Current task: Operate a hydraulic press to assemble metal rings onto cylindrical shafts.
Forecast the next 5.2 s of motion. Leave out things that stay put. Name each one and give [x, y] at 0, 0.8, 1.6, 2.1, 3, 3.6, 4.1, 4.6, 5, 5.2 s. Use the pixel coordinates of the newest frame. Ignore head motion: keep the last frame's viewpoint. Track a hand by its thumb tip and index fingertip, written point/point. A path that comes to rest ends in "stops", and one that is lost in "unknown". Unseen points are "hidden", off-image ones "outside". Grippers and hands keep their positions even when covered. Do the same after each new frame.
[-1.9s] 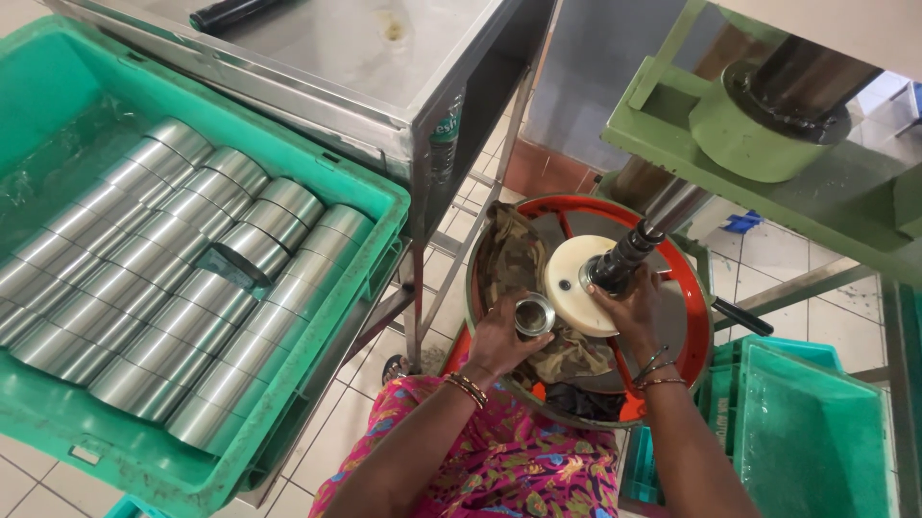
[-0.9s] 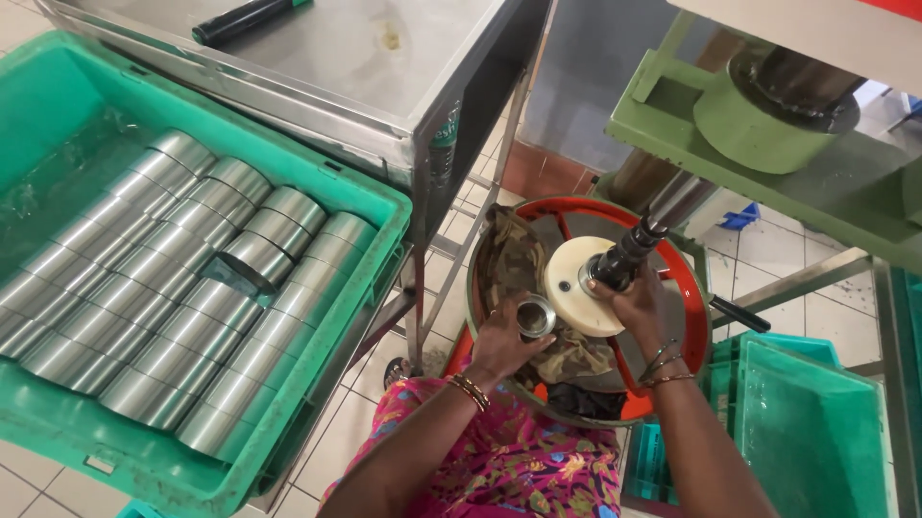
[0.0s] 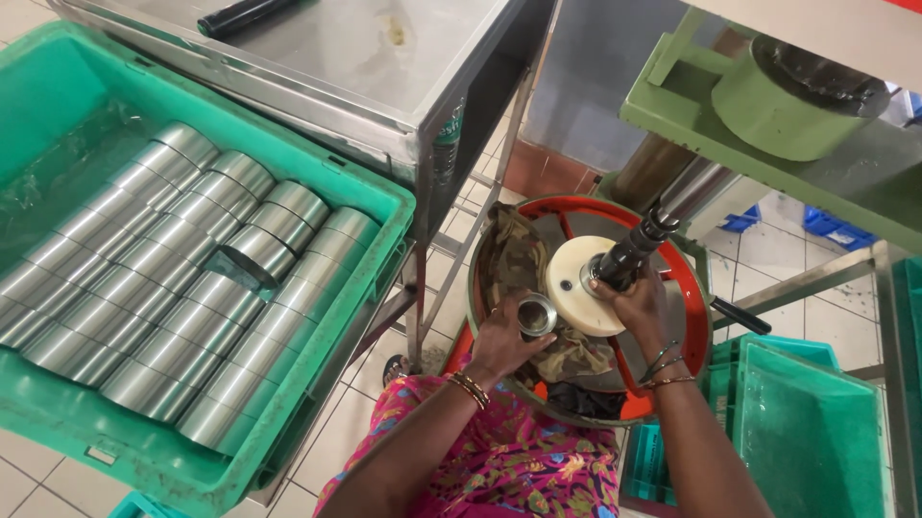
shiny steel ring: [599, 275] [599, 273] [602, 276] [626, 283] [899, 417] outside hidden hidden hidden hidden
shiny steel ring: [534, 315] [535, 313] [534, 307] [577, 278] [613, 271] [591, 261] [607, 261] [613, 262] [603, 255] [599, 254]
left hand: [554, 338]/[524, 291] [555, 337]/[524, 289] [552, 330]/[522, 273] [588, 303]/[570, 243] [628, 307]/[613, 242] [601, 283]/[589, 228] [611, 284]/[597, 222] [616, 289]/[604, 220] [545, 354]/[546, 307] [527, 347]/[526, 319]
right hand: [590, 287]/[619, 258] [591, 284]/[619, 257] [588, 296]/[621, 256] [616, 300]/[653, 259] unknown

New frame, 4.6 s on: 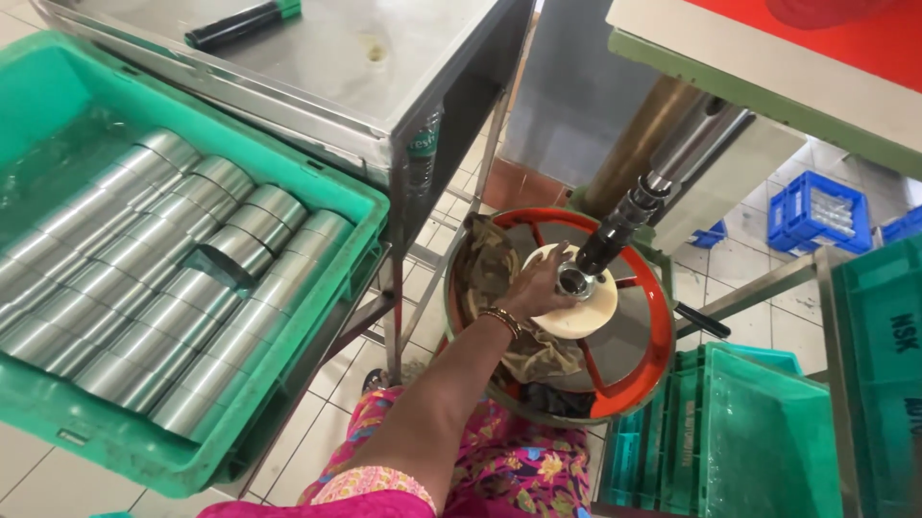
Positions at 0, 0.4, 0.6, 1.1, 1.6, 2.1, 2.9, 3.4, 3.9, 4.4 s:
left hand: [576, 307]/[564, 243] [507, 368]/[508, 324] [490, 363]/[489, 336] [504, 324]/[495, 304] stops

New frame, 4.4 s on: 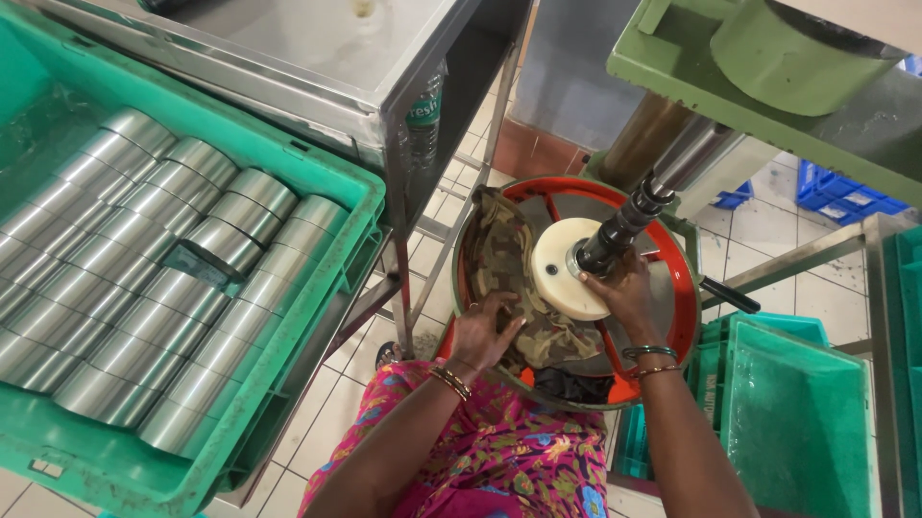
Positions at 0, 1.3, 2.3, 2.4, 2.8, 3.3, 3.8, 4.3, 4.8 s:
shiny steel ring: [585, 258] [587, 257] [595, 243] [593, 240] [599, 234] [609, 238] [609, 238] [588, 244] [583, 246]
shiny steel ring: hidden hidden outside outside outside outside [187, 354] [527, 300] [519, 290]
left hand: [521, 315]/[511, 296] [524, 317]/[512, 292] [515, 412]/[509, 354] [364, 359]/[362, 297] outside [10, 216]/outside [159, 296]/[213, 320] [523, 280]/[515, 287] [525, 289]/[513, 256]
right hand: [578, 277]/[604, 239] [578, 275]/[612, 240] [584, 254]/[609, 227] [587, 250]/[610, 226] [596, 242]/[622, 224] [604, 245]/[635, 224] [596, 250]/[627, 224] [577, 254]/[607, 222] [570, 260]/[604, 228]

